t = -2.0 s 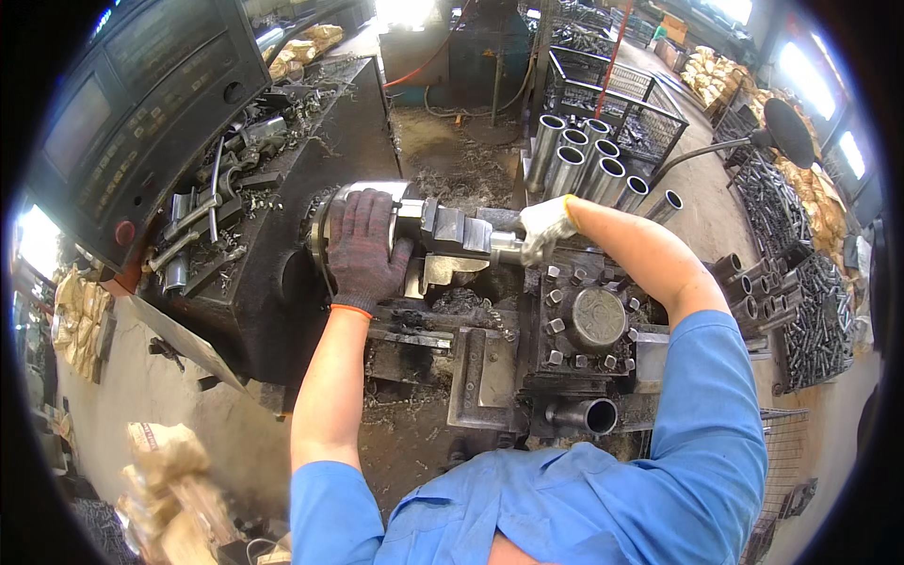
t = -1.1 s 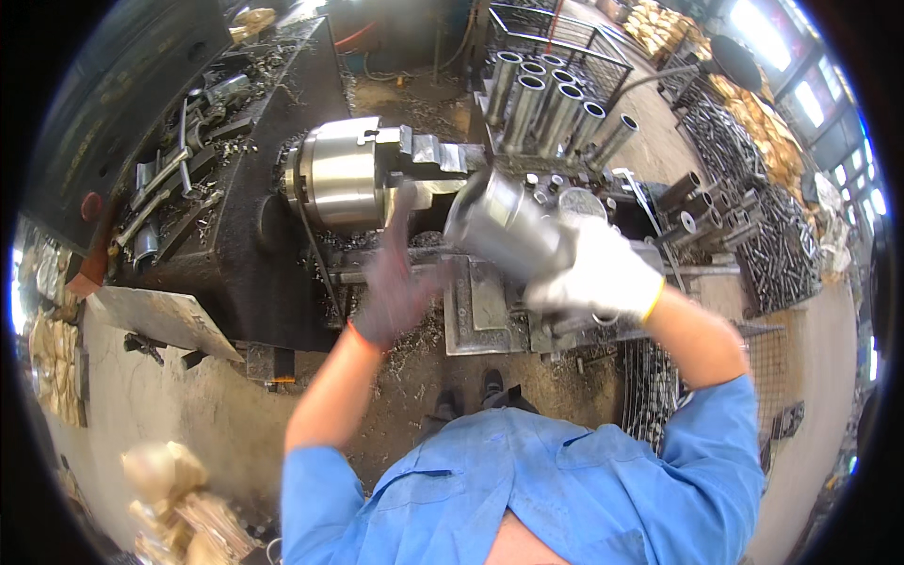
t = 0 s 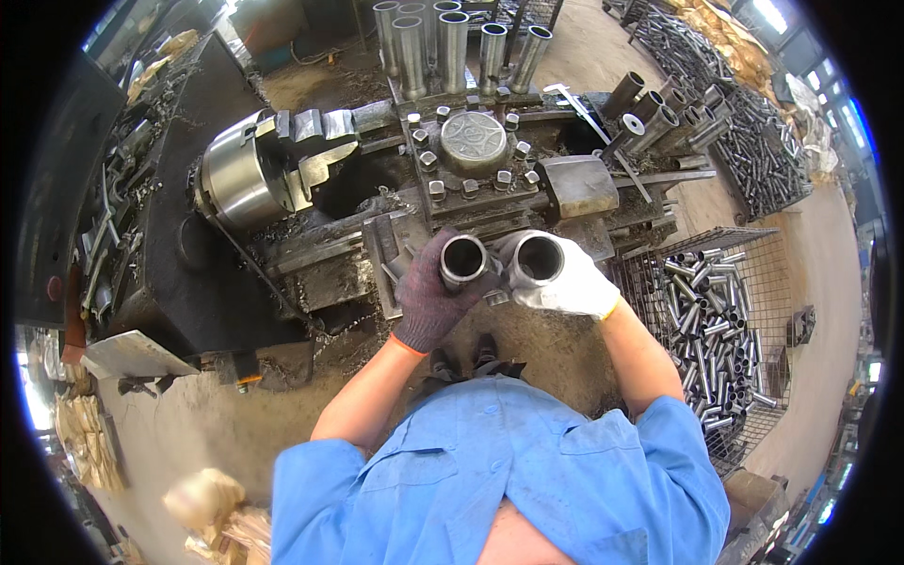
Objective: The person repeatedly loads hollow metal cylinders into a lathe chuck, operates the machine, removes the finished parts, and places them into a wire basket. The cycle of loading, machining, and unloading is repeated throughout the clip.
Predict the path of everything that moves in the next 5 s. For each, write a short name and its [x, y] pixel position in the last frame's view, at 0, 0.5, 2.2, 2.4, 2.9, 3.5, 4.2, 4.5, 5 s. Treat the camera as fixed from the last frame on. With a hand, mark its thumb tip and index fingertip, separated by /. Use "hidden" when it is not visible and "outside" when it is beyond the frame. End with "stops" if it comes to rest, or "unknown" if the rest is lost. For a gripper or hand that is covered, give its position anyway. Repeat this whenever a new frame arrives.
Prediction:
flared steel tube: [531, 266] [508, 256] [508, 256] [508, 256] [508, 256] [508, 256] [510, 255] [450, 354] outside
flared steel tube: [463, 266] [348, 320] [368, 131] [366, 130] [362, 129] [362, 129] [362, 129] [362, 129] hidden
steel half sleeve: [455, 287] [341, 329] hidden hidden hidden hidden hidden hidden hidden
left hand: [489, 283]/[455, 234] [291, 298]/[347, 278] [252, 404]/[266, 397] [240, 406]/[259, 405] [250, 390]/[261, 386] [89, 226]/[63, 227] [437, 400]/[426, 393] [429, 463]/[413, 454] outside
right hand: [520, 294]/[511, 253] [464, 328]/[462, 306] [402, 148]/[393, 125] [387, 148]/[379, 133] [449, 87]/[427, 58] [590, 212]/[588, 190] [515, 269]/[505, 219] [451, 354]/[434, 321] outside

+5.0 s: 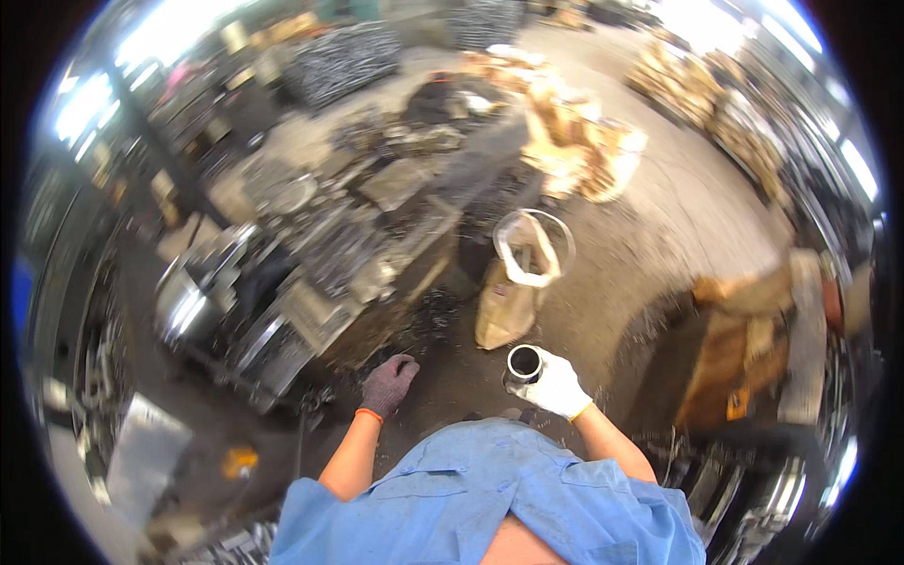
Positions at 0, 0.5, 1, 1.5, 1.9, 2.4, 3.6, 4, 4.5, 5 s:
flared steel tube: [523, 367] [360, 256] [357, 253] [357, 253] [357, 253] [357, 253] [357, 253] [357, 253] [292, 352] [232, 280]
flared steel tube: hidden [241, 236] [241, 236] [241, 236] [241, 241] [253, 212] [514, 262] hidden hidden hidden
grooved steel half sleeve: hidden hidden hidden hidden hidden [276, 215] [316, 366] [323, 351] [300, 365] [248, 296]
grooved steel half sleeve: hidden hidden hidden hidden hidden [273, 209] [322, 310] [322, 310] [327, 312] [250, 276]
left hand: [415, 367]/[409, 361] [263, 489]/[266, 496] [263, 463]/[270, 467] [207, 277]/[178, 263] [194, 275]/[171, 265] [196, 270]/[174, 262] [288, 352]/[305, 339] [294, 335]/[314, 324] [274, 342]/[296, 338] [223, 305]/[224, 289]
right hand: [509, 387]/[515, 359] [366, 282]/[358, 257] [322, 174]/[317, 177] [306, 155]/[315, 153] [271, 250]/[268, 238] [292, 195]/[282, 183] [535, 286]/[543, 289] [410, 249]/[396, 220] [342, 327]/[330, 304] [262, 311]/[252, 274]

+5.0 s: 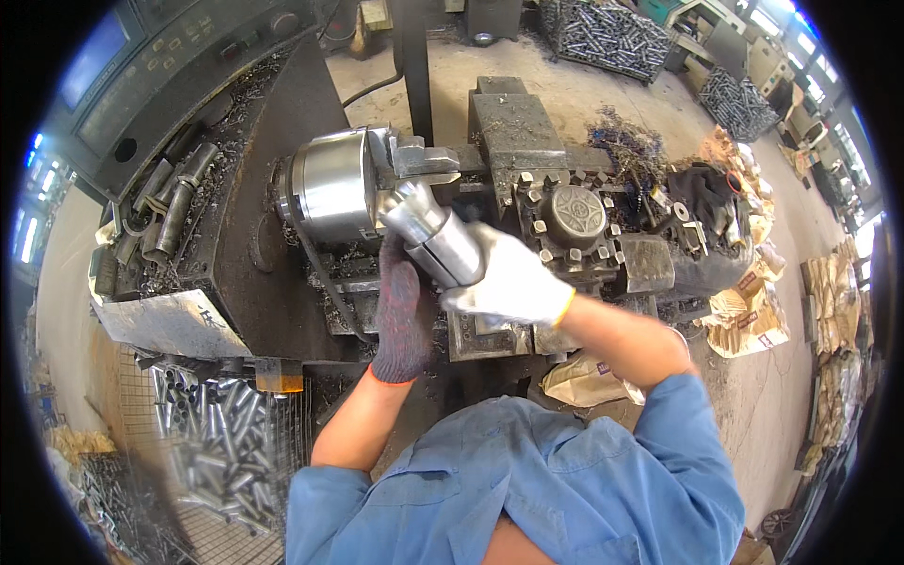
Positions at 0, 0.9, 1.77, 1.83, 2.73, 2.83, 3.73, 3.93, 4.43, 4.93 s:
flared steel tube: [435, 240] [458, 179] [450, 173] [450, 173] hidden hidden hidden hidden hidden hidden
left hand: [402, 263]/[407, 224] [274, 406]/[293, 406] [262, 373]/[242, 365] [267, 329]/[236, 313] [199, 521]/[201, 442] outside/[280, 528] outside/[659, 562] outside outside unknown
right hand: [446, 303]/[455, 236] [485, 198]/[477, 170] [519, 308]/[504, 273] [520, 331]/[504, 301] [436, 415]/[417, 411] [411, 450]/[394, 448] outside outside unknown

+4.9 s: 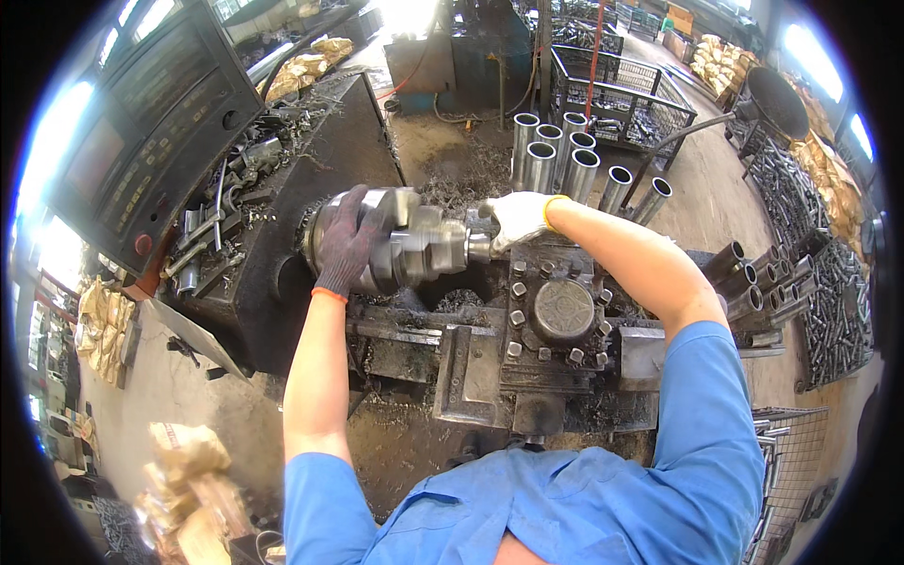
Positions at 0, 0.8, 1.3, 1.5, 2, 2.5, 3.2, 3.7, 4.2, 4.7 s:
flared steel tube: [473, 246] [474, 250] [506, 246] [589, 192] [452, 386] [524, 424] [552, 414] stops
flared steel tube: [578, 179] [578, 179] [578, 179] [578, 179] [578, 179] [578, 179] [577, 192] [395, 371] [411, 376] [502, 215]
steel half sleeve: hidden hidden [493, 257] [584, 193] [451, 384] [438, 408] [422, 400] [373, 348] [398, 373] [496, 224]
steel half sleeve: hidden hidden [493, 241] [599, 186] [470, 364] [477, 390] [477, 390] [477, 390] [433, 361] [495, 206]
left hand: [376, 213]/[361, 191] [388, 213]/[366, 187] [385, 216]/[362, 190] [379, 218]/[359, 192] [446, 373]/[448, 343] [420, 375]/[450, 377] [397, 376]/[417, 355] [395, 344]/[394, 314] [375, 334]/[411, 326] [373, 350]/[386, 332]
right hand: [497, 256]/[485, 214] [498, 268]/[493, 237] [524, 266]/[525, 247] [583, 231]/[595, 200] [478, 422]/[502, 358] [511, 453]/[518, 421] [569, 179]/[583, 163] [429, 372]/[435, 334] [436, 390]/[460, 358] [542, 231]/[523, 193]

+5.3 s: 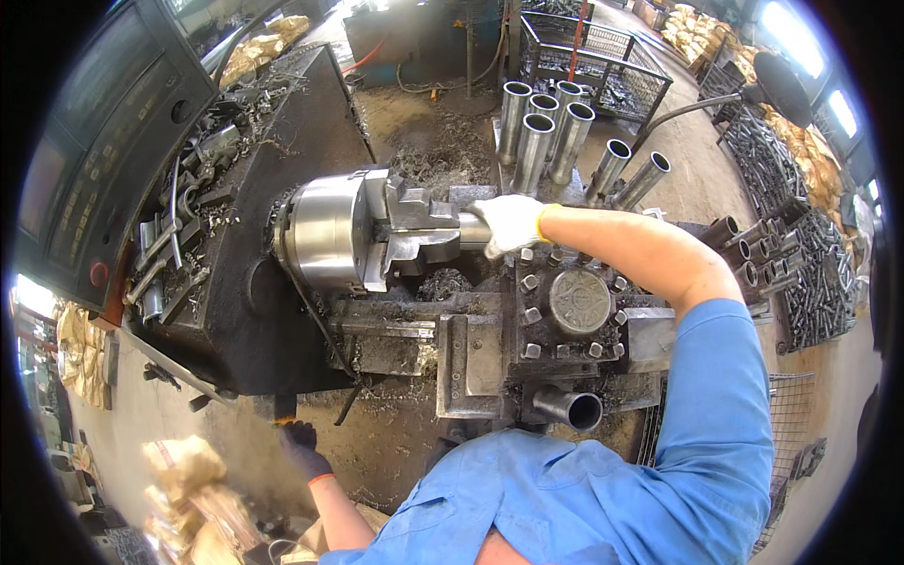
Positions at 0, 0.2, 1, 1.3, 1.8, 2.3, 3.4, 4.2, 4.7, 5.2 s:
flared steel tube: [568, 408] [568, 408] [568, 408] [568, 408] [568, 408] [421, 539] outside outside stops
left hand: [279, 425]/[291, 421] [265, 423]/[285, 426] [184, 347]/[155, 331] [151, 219]/[122, 202] [438, 463]/[432, 455] [429, 562]/[418, 551] outside unknown
right hand: [496, 255]/[485, 215] [515, 255]/[519, 231] [652, 323]/[655, 301] [650, 393]/[655, 371] [587, 407]/[596, 363] [435, 513]/[425, 496] outside outside outside unknown

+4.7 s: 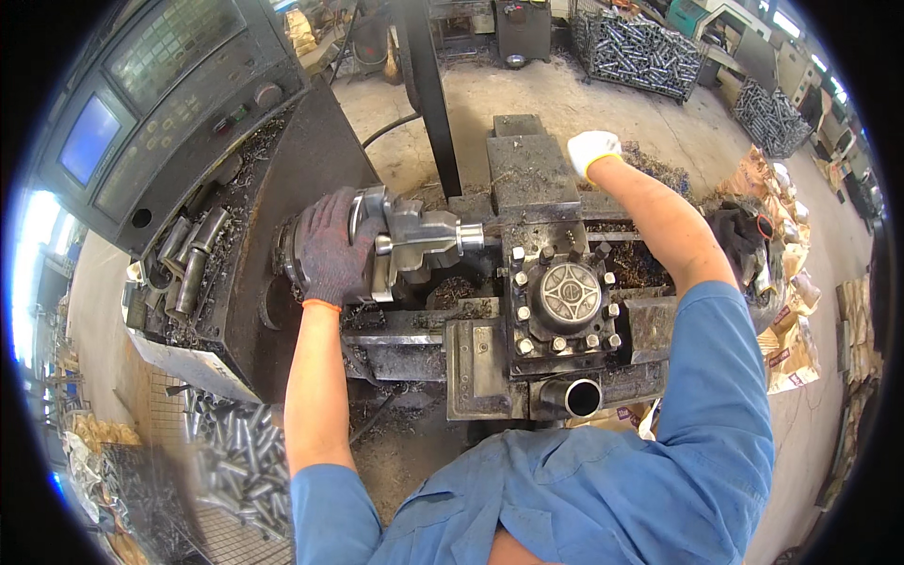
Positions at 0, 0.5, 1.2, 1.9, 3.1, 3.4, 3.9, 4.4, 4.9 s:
flared steel tube: [458, 237] [458, 237] [461, 236] [445, 416] hidden hidden hidden hidden hidden
flared steel tube: [569, 397] [569, 397] [569, 397] [569, 397] [555, 410] [419, 427] [424, 309] [474, 228] [441, 236]
grooved steel half sleeve: hidden hidden hidden [460, 408] [464, 434] [421, 418] [436, 294] hidden hidden
grooved steel half sleeve: hidden hidden hidden [477, 390] [493, 384] [491, 367] [462, 282] hidden hidden
left hand: [371, 224]/[349, 192] [368, 235]/[346, 201] [373, 238]/[350, 203] [455, 374]/[467, 362] [451, 405]/[478, 405] [419, 380]/[446, 387] [367, 288]/[413, 242] [397, 343]/[392, 320] [292, 433]/[309, 433]
right hand: [584, 164]/[586, 160] [584, 129]/[590, 129] [495, 265]/[508, 240] [476, 415]/[471, 419] [541, 411]/[547, 391] [482, 389]/[500, 361] [425, 341]/[448, 279] [501, 256]/[497, 223] [480, 246]/[461, 203]

